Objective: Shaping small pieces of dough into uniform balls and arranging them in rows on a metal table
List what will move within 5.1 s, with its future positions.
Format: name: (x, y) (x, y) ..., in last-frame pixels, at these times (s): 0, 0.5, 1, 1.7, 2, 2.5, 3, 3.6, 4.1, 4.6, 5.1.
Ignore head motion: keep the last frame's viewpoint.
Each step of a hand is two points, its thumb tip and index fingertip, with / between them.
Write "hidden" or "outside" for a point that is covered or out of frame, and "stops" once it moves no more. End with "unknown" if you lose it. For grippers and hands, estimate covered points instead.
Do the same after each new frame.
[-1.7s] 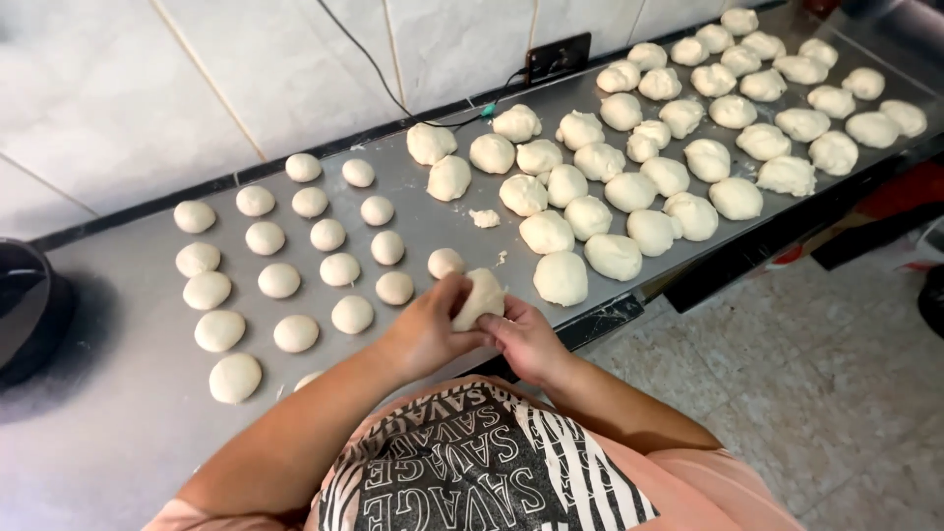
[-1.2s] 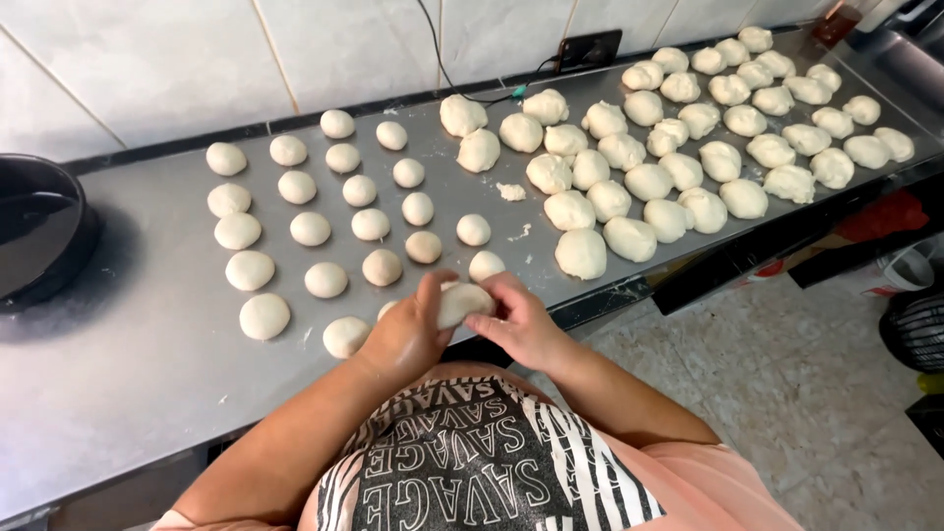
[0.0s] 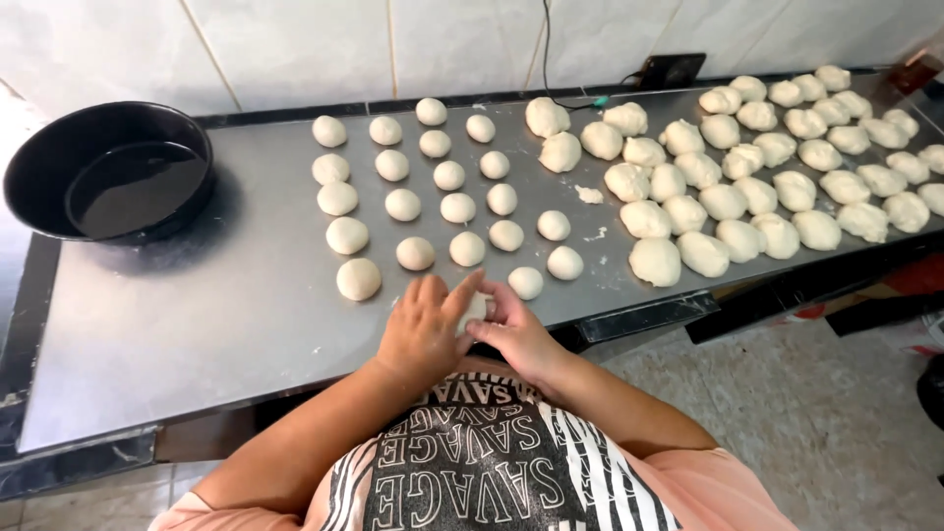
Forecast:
dough piece: (472, 310) (255, 323) (293, 276) (272, 298) (219, 309) (216, 320) (240, 325) (355, 319) (373, 315) (388, 313) (263, 334)
small dough scrap: (588, 195) (588, 195) (588, 195) (588, 195) (588, 195) (588, 195) (533, 217) (436, 257) hidden hidden hidden
left hand: (472, 327)/(475, 273) (291, 347)/(250, 307) (324, 274)/(289, 239) (284, 301)/(286, 287) (232, 311)/(190, 290) (239, 324)/(207, 303) (255, 331)/(242, 305) (391, 303)/(384, 301) (427, 326)/(429, 301) (396, 316)/(384, 291) (301, 333)/(276, 295)
right hand: (481, 324)/(478, 286) (555, 276)/(569, 250) (599, 260)/(610, 255) (588, 267)/(597, 261) (583, 266)/(590, 263) (587, 267)/(594, 264) (575, 187)/(597, 190) (441, 253)/(448, 246) (407, 346)/(404, 321) (425, 327)/(403, 300) (574, 283)/(575, 270)

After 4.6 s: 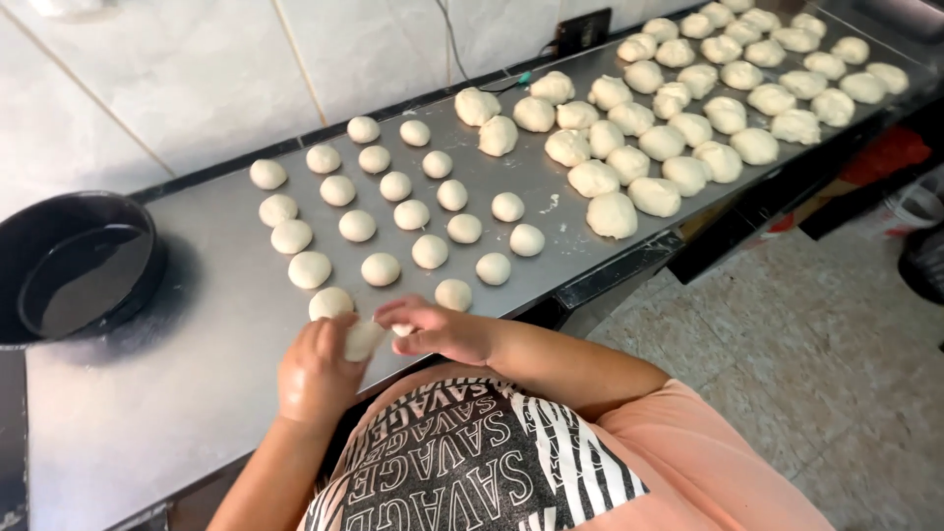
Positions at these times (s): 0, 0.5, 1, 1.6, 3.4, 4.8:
dough piece: (361, 339) (248, 392) (228, 411) (198, 333) hidden (485, 181)
dough piece: (497, 136) (497, 136) (497, 136) (497, 136) (497, 136) (559, 170)
left hand: (372, 341)/(353, 320) (287, 382)/(253, 352) (239, 414)/(245, 394) (221, 330)/(185, 319) (231, 309)/(211, 305) (573, 183)/(551, 179)
right hand: (396, 344)/(373, 323) (535, 262)/(534, 250) (557, 251)/(560, 243) (579, 257)/(584, 249) (563, 254)/(566, 260) (572, 240)/(583, 202)

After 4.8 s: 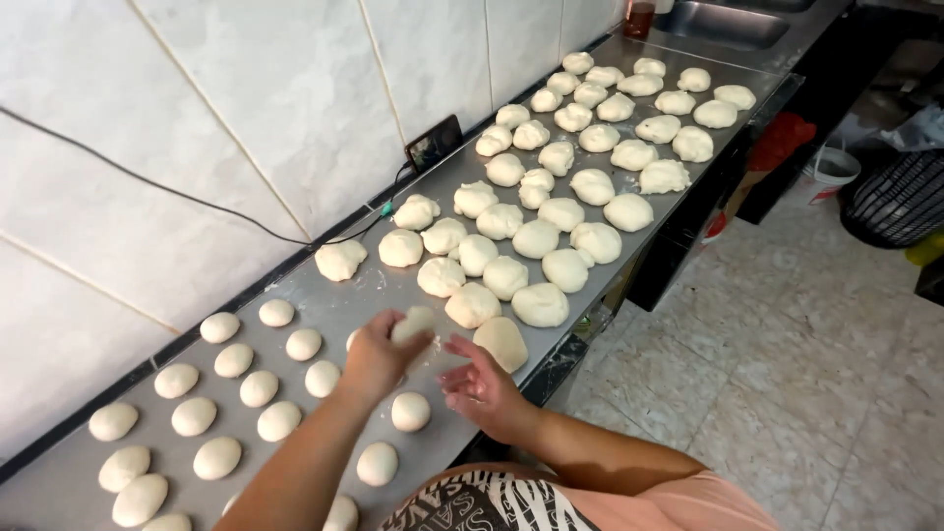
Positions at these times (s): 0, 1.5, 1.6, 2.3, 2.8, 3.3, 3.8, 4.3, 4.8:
dough piece: (411, 326) outside outside outside outside outside outside outside outside
left hand: (432, 334)/(413, 330) outside outside outside outside outside outside outside outside
right hand: (447, 402)/(449, 350) outside outside outside outside outside outside outside outside

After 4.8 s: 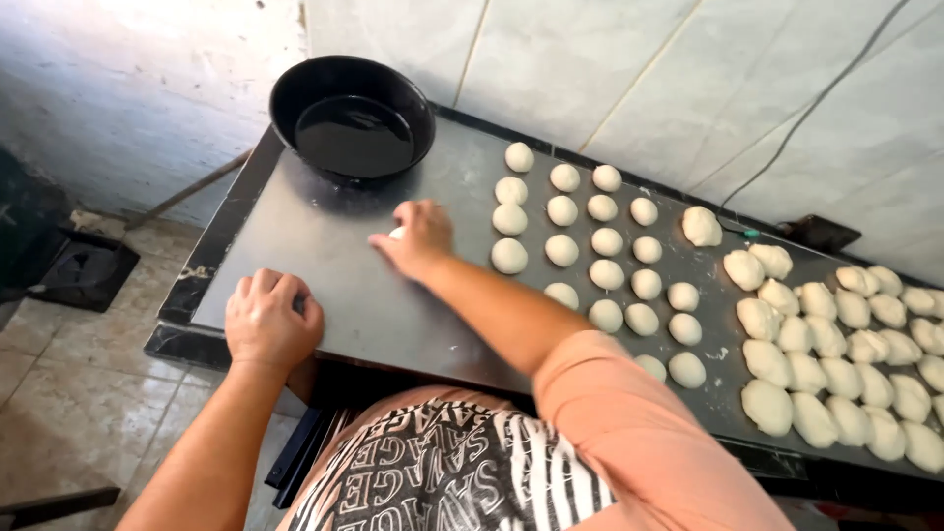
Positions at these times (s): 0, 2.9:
left hand: (309, 305)/(299, 302) (273, 288)/(273, 303)

